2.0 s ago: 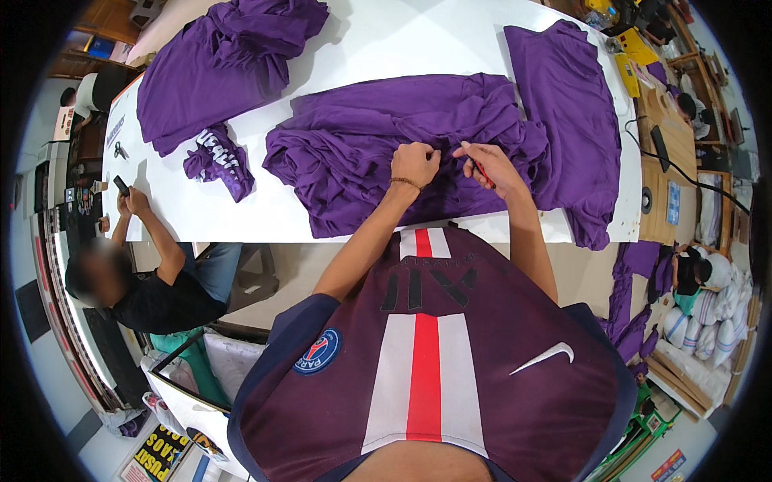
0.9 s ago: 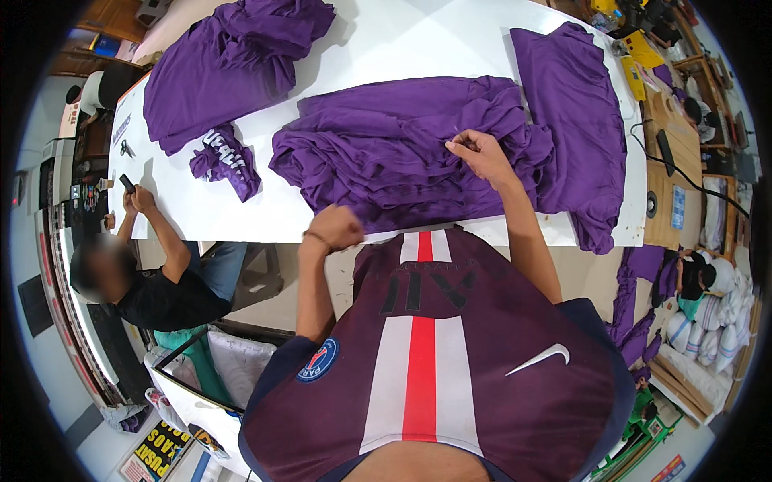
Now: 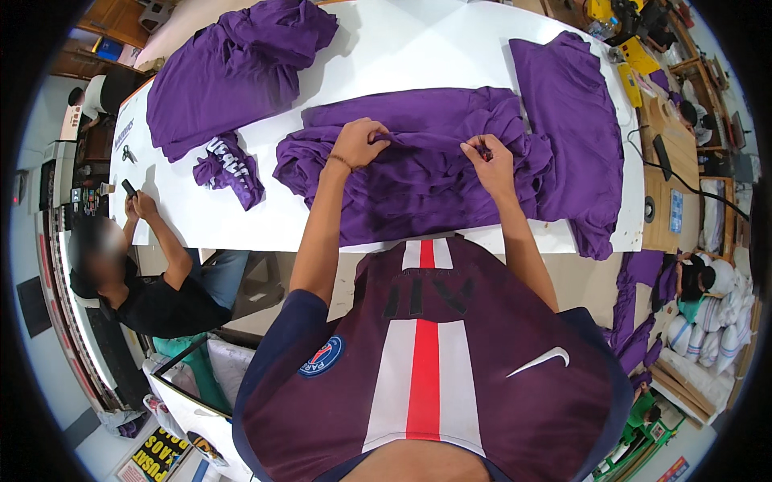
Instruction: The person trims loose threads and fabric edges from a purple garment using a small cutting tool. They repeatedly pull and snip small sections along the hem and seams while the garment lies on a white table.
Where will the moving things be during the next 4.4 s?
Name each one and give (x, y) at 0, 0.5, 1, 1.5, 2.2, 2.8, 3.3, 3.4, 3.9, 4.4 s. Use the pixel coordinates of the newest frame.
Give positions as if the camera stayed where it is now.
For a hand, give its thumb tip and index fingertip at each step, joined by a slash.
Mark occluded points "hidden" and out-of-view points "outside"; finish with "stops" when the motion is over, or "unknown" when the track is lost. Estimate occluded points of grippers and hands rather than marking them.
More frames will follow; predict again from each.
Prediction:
red and black thread snips: (484, 151) (471, 165) (471, 175) (446, 160) (394, 183) (394, 182) (387, 182) (388, 182) (427, 169) (507, 148)
left hand: (385, 148)/(381, 137) (384, 175)/(376, 163) (380, 182)/(379, 178) (388, 180)/(375, 176) (380, 186)/(375, 184) (382, 188)/(378, 187) (379, 188)/(376, 186) (379, 189)/(375, 187) (361, 244)/(360, 244) (340, 256)/(343, 247)
right hand: (463, 148)/(470, 147) (458, 174)/(465, 166) (457, 181)/(465, 173) (428, 162)/(441, 166) (399, 192)/(406, 181) (400, 190)/(405, 178) (393, 189)/(399, 179) (394, 189)/(400, 180) (420, 173)/(425, 164) (492, 142)/(487, 145)

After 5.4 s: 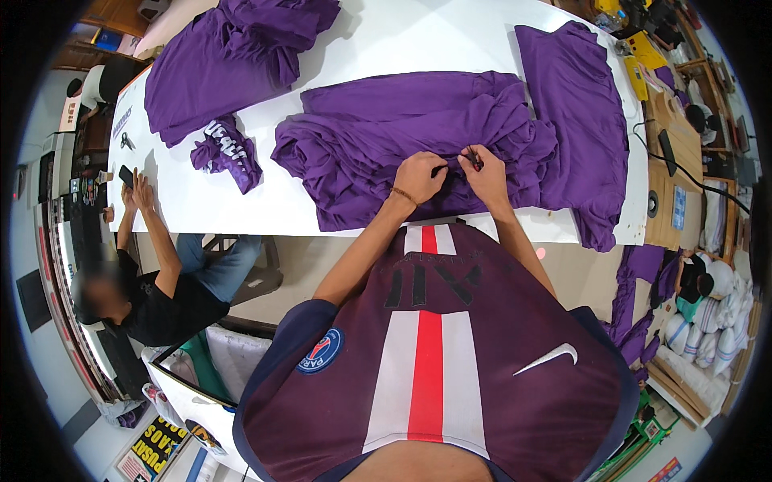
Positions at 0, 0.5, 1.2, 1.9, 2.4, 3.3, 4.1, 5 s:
left hand: (445, 170)/(444, 162) (452, 162)/(449, 158) (450, 168)/(446, 165) (455, 168)/(451, 158) (455, 165)/(453, 155) (464, 162)/(457, 152) (443, 180)/(437, 169) (314, 245)/(319, 238)
right hand: (462, 159)/(467, 153) (465, 165)/(471, 162) (467, 170)/(474, 169) (467, 164)/(475, 167) (466, 166)/(475, 166) (477, 156)/(483, 159) (469, 164)/(472, 153) (455, 166)/(458, 152)

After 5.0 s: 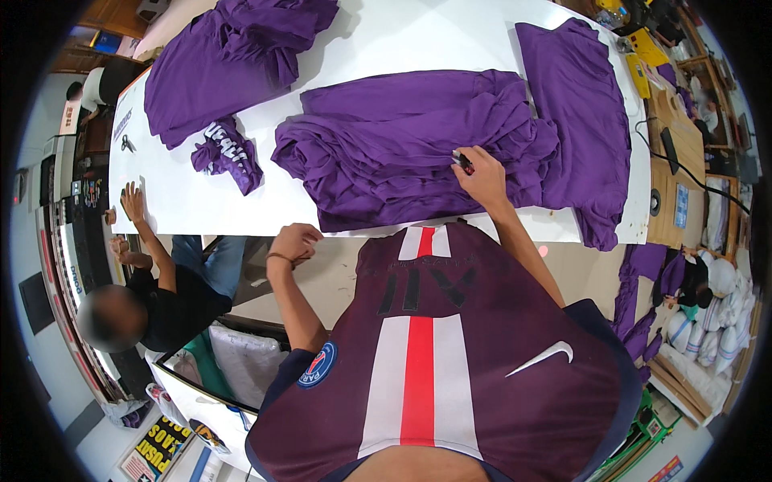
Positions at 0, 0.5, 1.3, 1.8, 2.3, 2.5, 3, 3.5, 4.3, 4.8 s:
red and black thread snips: (463, 161) (489, 130) (487, 121) (488, 123) (488, 125) (489, 127) (485, 156) (465, 162) (462, 162) (479, 147)
purple T-shirt: (416, 142) (415, 130) stops
left hand: (316, 245)/(321, 238) (435, 156)/(432, 144) (425, 133)/(420, 123) (421, 134)/(420, 125) (467, 136)/(459, 124) (463, 136)/(458, 130) (450, 134)/(449, 135) (449, 135)/(448, 137) (447, 141)/(446, 143) (411, 195)/(412, 191)
right hand: (457, 165)/(459, 152) (470, 125)/(472, 126) (471, 120)/(471, 124) (470, 119)/(469, 123) (470, 125)/(468, 126) (470, 129)/(467, 127) (486, 133)/(463, 145) (467, 142)/(451, 160) (464, 144)/(452, 159) (461, 143)/(464, 143)

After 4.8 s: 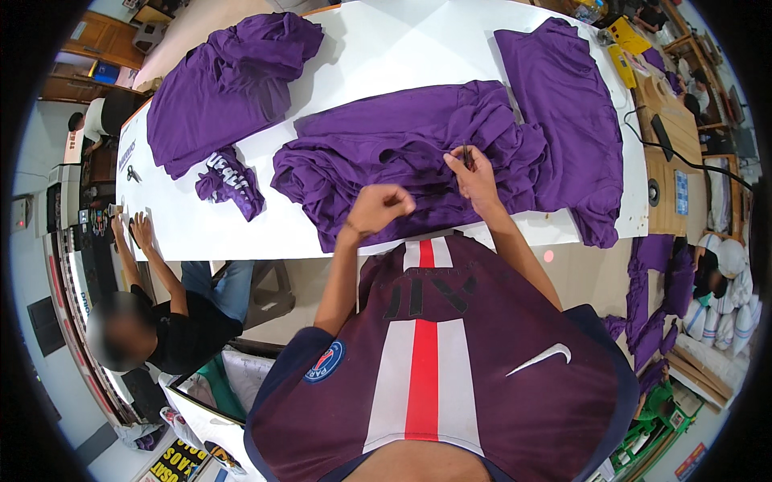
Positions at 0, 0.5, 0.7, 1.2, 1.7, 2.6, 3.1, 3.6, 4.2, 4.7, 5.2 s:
red and black thread snips: (468, 159) (463, 143) (465, 135) (454, 130) (473, 116) (381, 162) (386, 143) (402, 139) (391, 152) (386, 157) (382, 162)
left hand: (406, 211)/(407, 208) (380, 165)/(364, 154) (382, 143)/(374, 139) (344, 139)/(344, 141) (348, 143)/(351, 142) (353, 147)/(357, 149) (357, 155)/(363, 149) (357, 152)/(358, 142) (364, 158)/(365, 147) (361, 148)/(359, 152) (363, 149)/(360, 153)
right hand: (450, 157)/(453, 156) (444, 150)/(454, 146) (448, 141)/(460, 139) (447, 132)/(458, 128) (456, 113)/(464, 121) (367, 170)/(373, 169) (369, 152)/(374, 157) (388, 146)/(384, 149) (373, 159)/(377, 164) (384, 141)/(382, 160) (373, 166)/(386, 160)

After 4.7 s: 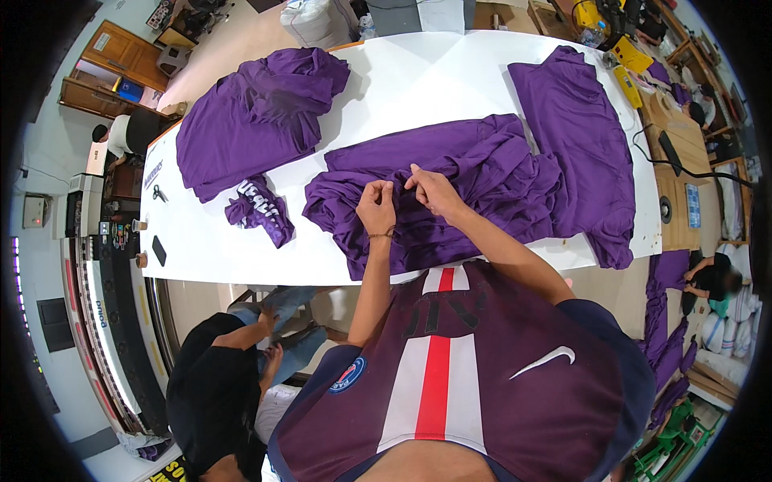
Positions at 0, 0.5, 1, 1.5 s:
red and black thread snips: (413, 189) (409, 194) (446, 180) (458, 143)
left hand: (390, 181)/(388, 184) (391, 182)/(388, 186) (354, 193)/(352, 196) (354, 180)/(346, 174)
right hand: (411, 175)/(410, 193) (401, 198)/(413, 193) (432, 180)/(444, 179) (445, 154)/(459, 149)

